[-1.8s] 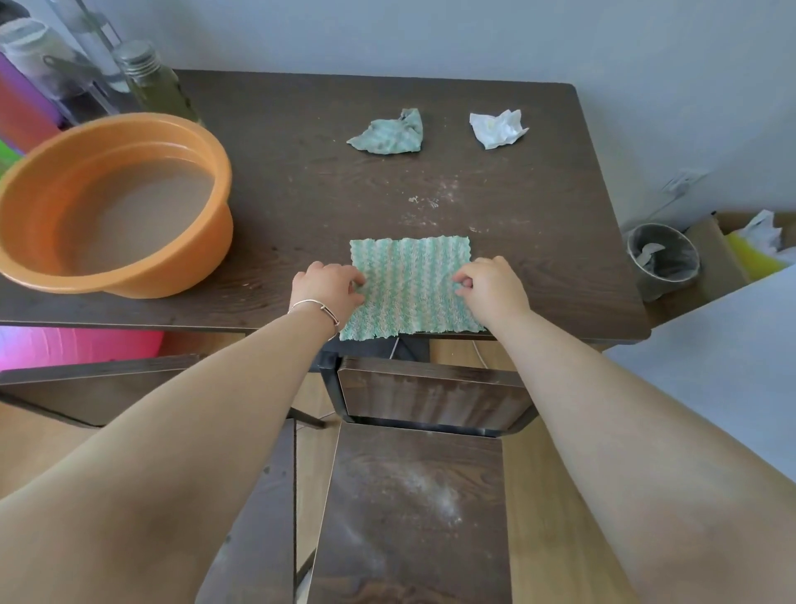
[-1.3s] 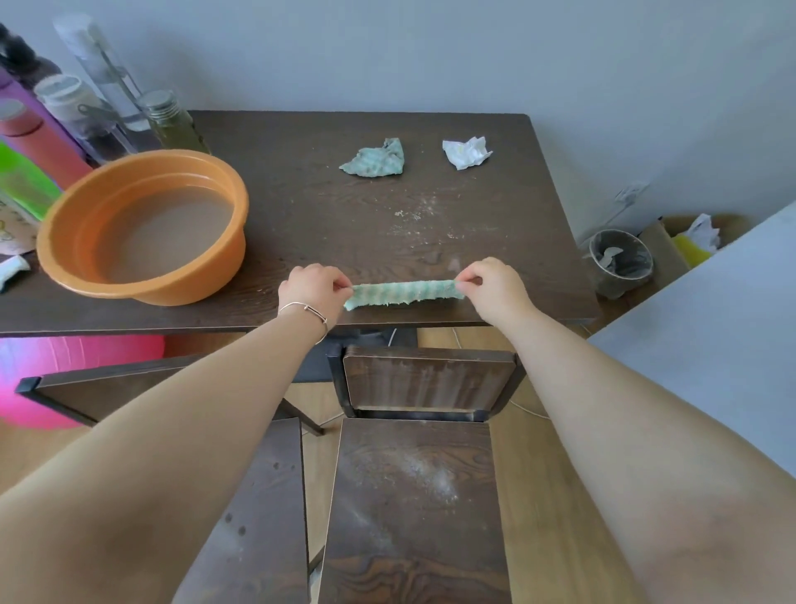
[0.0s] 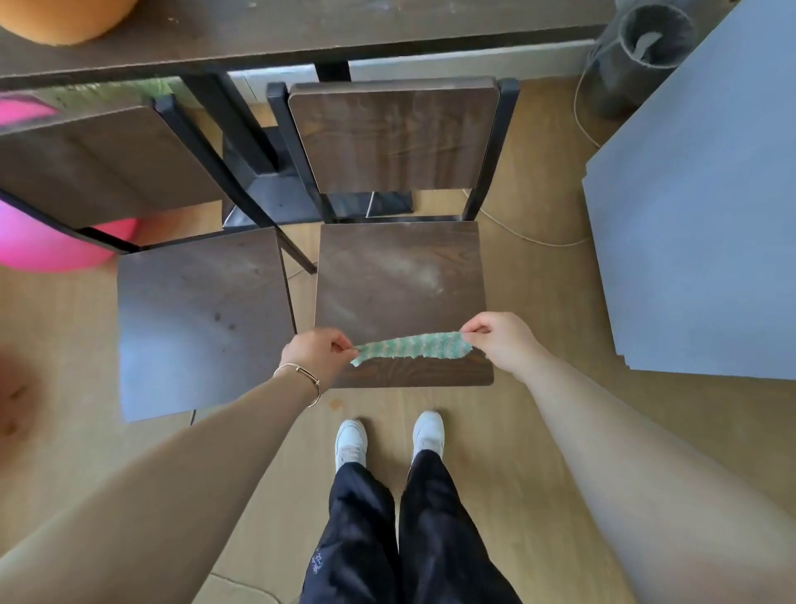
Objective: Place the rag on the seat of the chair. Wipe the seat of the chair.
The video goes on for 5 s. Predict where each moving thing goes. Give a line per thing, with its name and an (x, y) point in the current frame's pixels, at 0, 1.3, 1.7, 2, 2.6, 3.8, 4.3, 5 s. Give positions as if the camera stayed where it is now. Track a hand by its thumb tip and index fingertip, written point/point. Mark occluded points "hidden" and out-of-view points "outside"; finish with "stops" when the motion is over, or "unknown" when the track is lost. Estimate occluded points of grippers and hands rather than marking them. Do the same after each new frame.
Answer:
green and white striped rag: (413, 346) (402, 301) (372, 300) (362, 299) (328, 248) (322, 383) (331, 262) (322, 278)
left hand: (355, 350)/(350, 355) (334, 313)/(325, 290) (318, 320)/(307, 293) (309, 323)/(298, 296) (294, 302)/(281, 279) (296, 353)/(285, 332) (296, 304)/(284, 286) (298, 309)/(288, 291)
right hand: (466, 335)/(461, 336) (444, 298)/(449, 293) (382, 291)/(386, 286) (365, 308)/(365, 294) (331, 248)/(332, 241) (325, 390)/(322, 386) (333, 262)/(334, 256) (324, 281)/(322, 278)

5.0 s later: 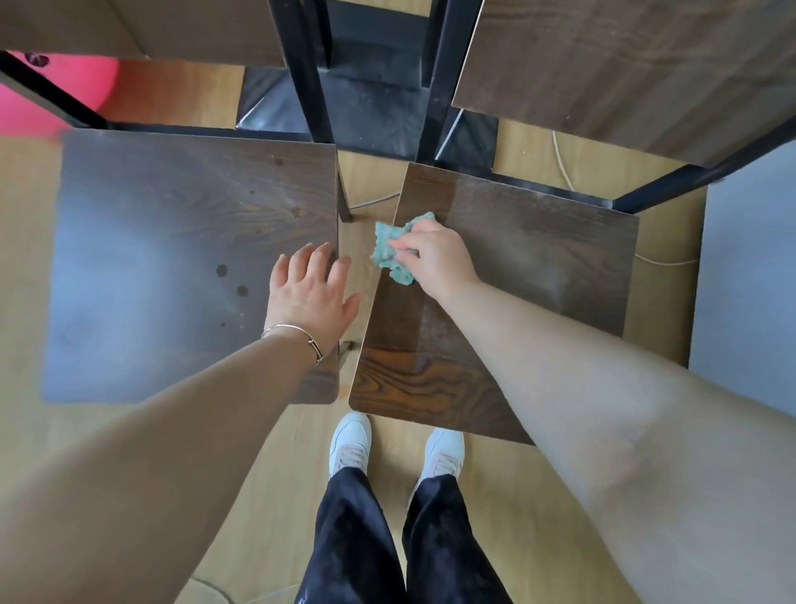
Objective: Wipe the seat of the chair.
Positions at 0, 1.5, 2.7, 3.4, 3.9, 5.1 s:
green and white striped rag: (397, 248) (456, 184) (475, 265) (475, 306) (455, 419) (505, 346)
left hand: (355, 291)/(342, 256) (395, 266)/(379, 232) (407, 289)/(390, 257) (424, 310)/(410, 277) (428, 374)/(415, 340) (467, 341)/(452, 305)
right hand: (399, 254)/(394, 247) (459, 189)/(463, 176) (474, 265)/(482, 281) (487, 291)/(486, 301) (465, 416)/(469, 431) (517, 340)/(519, 354)

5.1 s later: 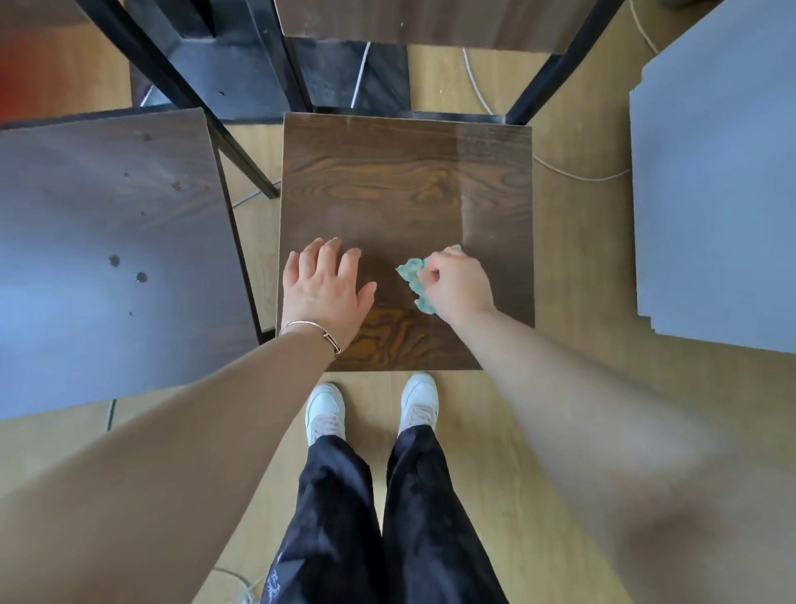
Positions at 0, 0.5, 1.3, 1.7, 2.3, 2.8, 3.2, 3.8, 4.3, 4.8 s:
green and white striped rag: (419, 280) (433, 323) (452, 168) (457, 307) (478, 242) (487, 135) (486, 221) (480, 350) (508, 148) (510, 264)
left hand: (369, 280)/(352, 249) (372, 293)/(356, 263) (411, 223)/(394, 191) (417, 294)/(401, 259) (435, 271)/(420, 237) (441, 208)/(424, 176) (445, 246)/(429, 214) (451, 324)/(437, 289) (462, 232)/(446, 200) (459, 278)/(442, 246)
right hand: (429, 272)/(434, 285) (440, 318)/(444, 332) (464, 147)/(468, 153) (464, 300)/(473, 313) (484, 236)/(487, 248) (498, 114)/(500, 126) (494, 207)/(500, 220) (487, 343)/(494, 355) (520, 129)/(516, 140) (521, 259)/(527, 269)

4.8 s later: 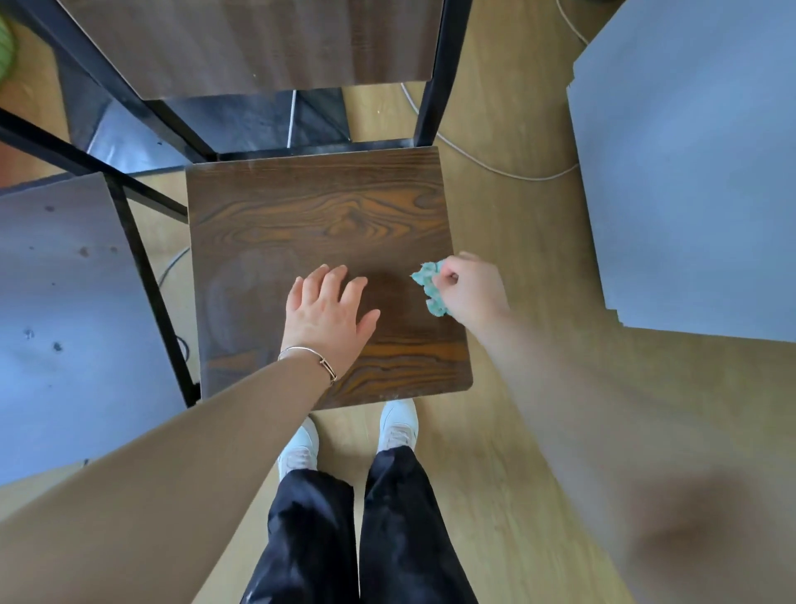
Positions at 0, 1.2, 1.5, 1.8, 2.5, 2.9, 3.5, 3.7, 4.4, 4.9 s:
green and white striped rag: (433, 286) (352, 384) (289, 393) (211, 405) (404, 261) (423, 227) (337, 273) (283, 309) (216, 420) (435, 376)
left hand: (373, 310)/(357, 279) (230, 381)/(220, 345) (171, 404)/(162, 368) (125, 409)/(116, 373) (222, 323)/(210, 289) (303, 253)/(286, 223) (227, 308)/(212, 278) (179, 345)/(168, 316) (151, 412)/(141, 377) (270, 378)/(265, 340)
right hand: (444, 279)/(449, 290) (361, 379)/(362, 389) (299, 387)/(302, 400) (218, 398)/(226, 408) (409, 247)/(412, 252) (432, 211)/(434, 217) (349, 263)/(355, 273) (293, 299)/(301, 308) (226, 417)/(230, 425) (444, 365)/(440, 377)

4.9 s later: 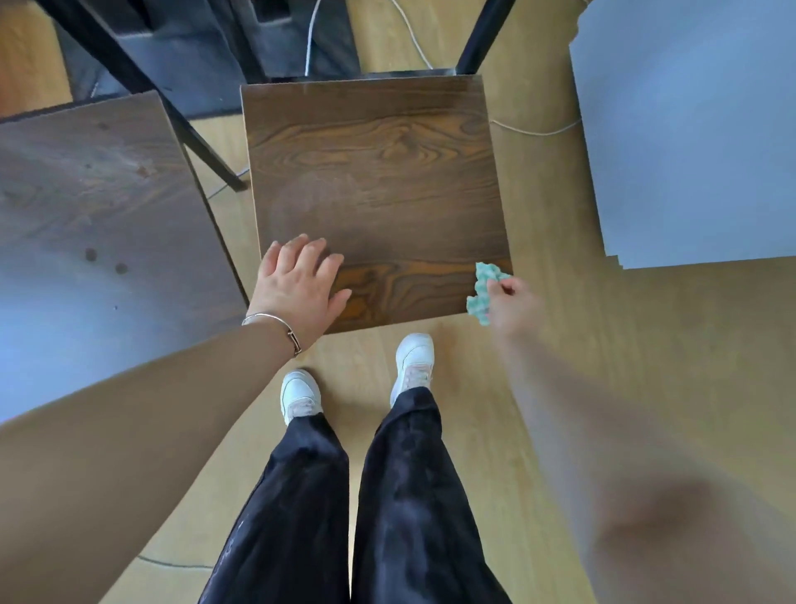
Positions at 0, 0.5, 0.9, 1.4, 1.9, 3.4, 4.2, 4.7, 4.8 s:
green and white striped rag: (485, 291) (400, 299) (280, 319) (267, 287) (443, 129) (247, 107) (283, 269) (345, 165) (343, 168)
left hand: (345, 287)/(334, 255) (292, 284)/(279, 257) (213, 303)/(196, 279) (216, 283)/(197, 258) (366, 154)/(348, 130) (236, 185)/(217, 167) (240, 270)/(227, 243) (254, 249)/(238, 223) (255, 245)/(239, 219)
right hand: (494, 281)/(491, 291) (414, 292)/(411, 300) (290, 313)/(293, 323) (272, 277)/(277, 289) (451, 109)/(451, 117) (246, 82)/(252, 92) (295, 264)/(296, 271) (347, 145)/(353, 144) (346, 150)/(355, 151)

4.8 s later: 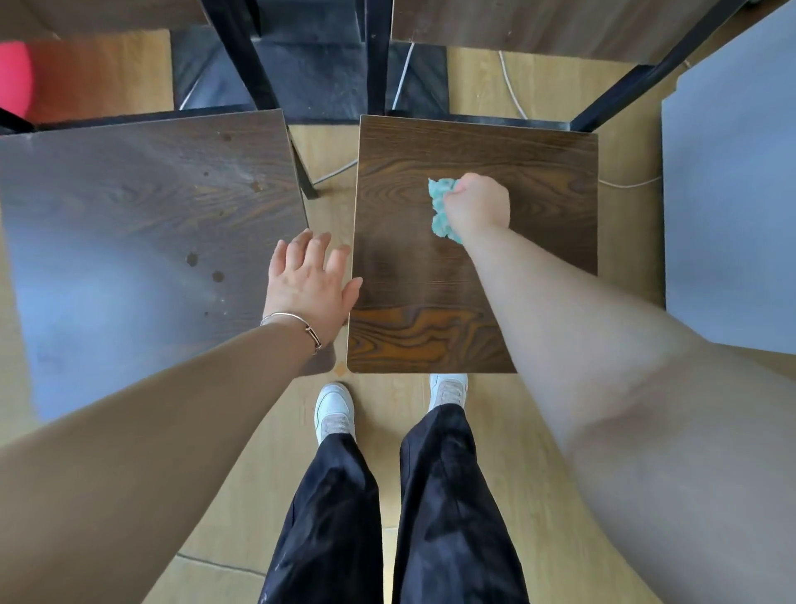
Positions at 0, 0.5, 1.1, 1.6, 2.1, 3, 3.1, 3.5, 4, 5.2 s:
green and white striped rag: (444, 208) (397, 324) (538, 294) (453, 330) (544, 345) (343, 415) (366, 404) (471, 255) (484, 245) (528, 248)
left hand: (355, 277)/(340, 247) (349, 324)/(337, 291) (416, 319)/(401, 291) (410, 338)/(394, 309) (379, 341)/(364, 309) (277, 369)/(258, 338) (283, 365)/(264, 334) (368, 305)/(349, 275) (424, 284)/(404, 254) (463, 289)/(445, 260)
right hand: (453, 193)/(458, 193) (406, 323)/(411, 332) (554, 286)/(551, 293) (461, 323)/(465, 335) (553, 338)/(551, 344) (353, 405)/(359, 415) (371, 397)/(379, 409) (472, 251)/(478, 257) (479, 284)/(483, 269) (542, 269)/(538, 269)

